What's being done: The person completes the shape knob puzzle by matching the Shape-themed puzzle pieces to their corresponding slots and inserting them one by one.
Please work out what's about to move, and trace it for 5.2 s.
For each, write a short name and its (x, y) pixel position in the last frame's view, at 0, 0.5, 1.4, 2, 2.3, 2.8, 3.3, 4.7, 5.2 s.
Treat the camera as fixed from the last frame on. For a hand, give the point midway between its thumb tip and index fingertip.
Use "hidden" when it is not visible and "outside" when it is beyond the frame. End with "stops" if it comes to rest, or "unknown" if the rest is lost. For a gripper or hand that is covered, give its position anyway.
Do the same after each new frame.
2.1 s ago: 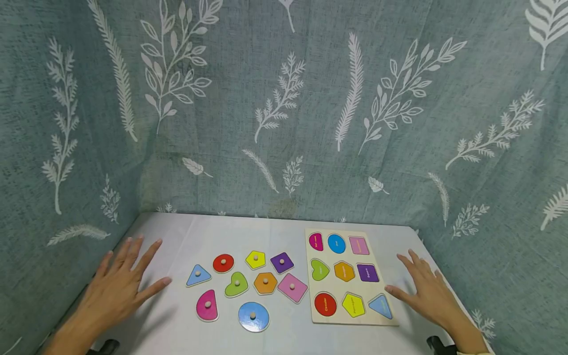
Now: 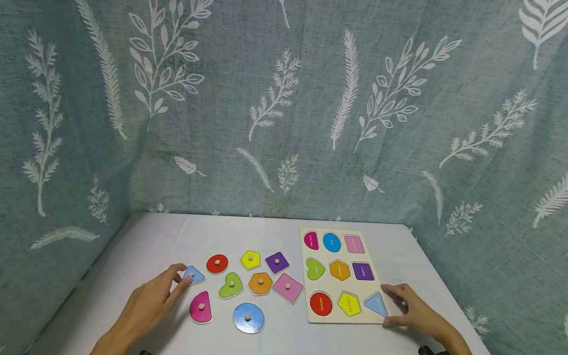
left hand: (184, 274) (187, 276) (186, 268) (191, 274) (188, 273) (195, 287) (198, 303) (199, 306) (203, 299)

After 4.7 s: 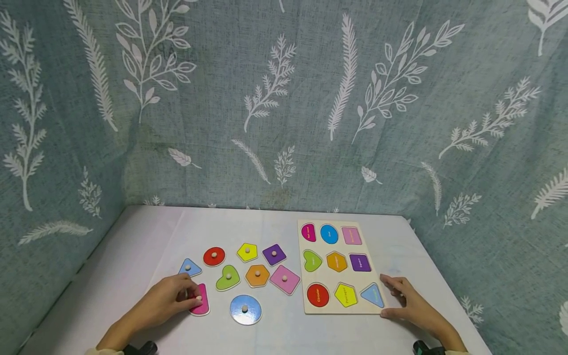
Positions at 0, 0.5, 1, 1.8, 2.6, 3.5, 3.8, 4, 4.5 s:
magenta semicircle knob puzzle piece: (199, 300) (203, 293) (213, 283) (228, 276) (249, 266) (276, 254) (282, 251) (289, 249) (303, 237)
left hand: (195, 300) (199, 293) (208, 285) (222, 278) (242, 267) (270, 255) (276, 252) (283, 250) (297, 238)

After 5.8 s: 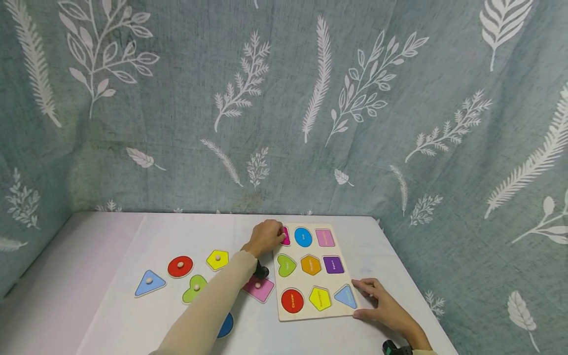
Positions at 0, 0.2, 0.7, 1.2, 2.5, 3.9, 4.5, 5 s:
left hand: (276, 236) (277, 236) (275, 235) (274, 235) (258, 245) (209, 322) stops

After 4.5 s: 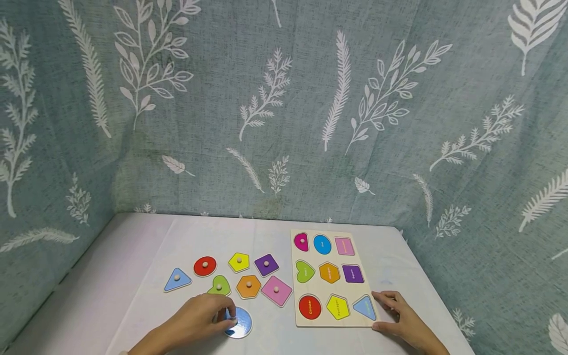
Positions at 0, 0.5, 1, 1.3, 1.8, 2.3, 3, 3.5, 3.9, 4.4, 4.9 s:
blue oval knob puzzle piece: (235, 321) (235, 322) (235, 323) (235, 323) (236, 313) (237, 303) (246, 289) (251, 279) (257, 274) (268, 268) (278, 264)
left hand: (229, 321) (229, 321) (228, 322) (229, 323) (228, 312) (230, 302) (238, 288) (242, 279) (246, 274) (257, 269) (268, 264)

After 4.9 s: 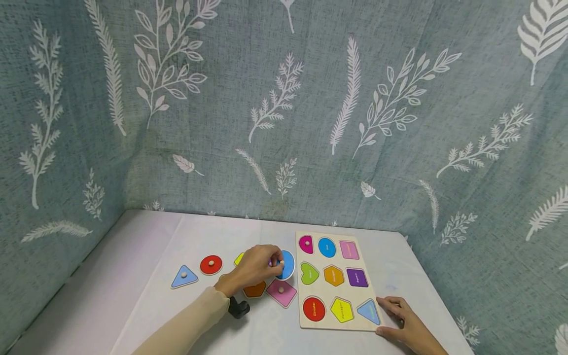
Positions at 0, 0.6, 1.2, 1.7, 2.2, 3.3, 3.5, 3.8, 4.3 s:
blue oval knob puzzle piece: (283, 264) (294, 259) (302, 256) (311, 253) (319, 252) (328, 246) stops
left hand: (274, 264) (285, 258) (291, 256) (301, 252) (308, 250) (319, 244) stops

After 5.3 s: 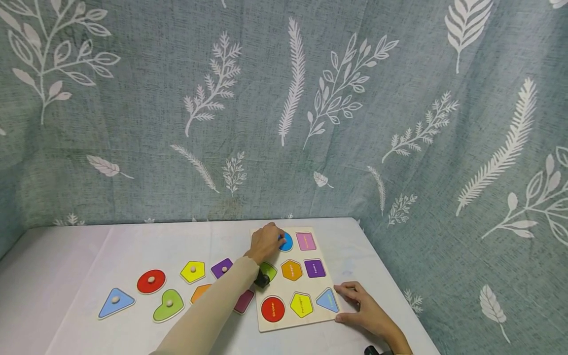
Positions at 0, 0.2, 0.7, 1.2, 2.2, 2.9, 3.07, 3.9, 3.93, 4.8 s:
left hand: (278, 238) (278, 238) (276, 239) (279, 236) (272, 239) (227, 256) (212, 265) (170, 288) (168, 287) (178, 287)

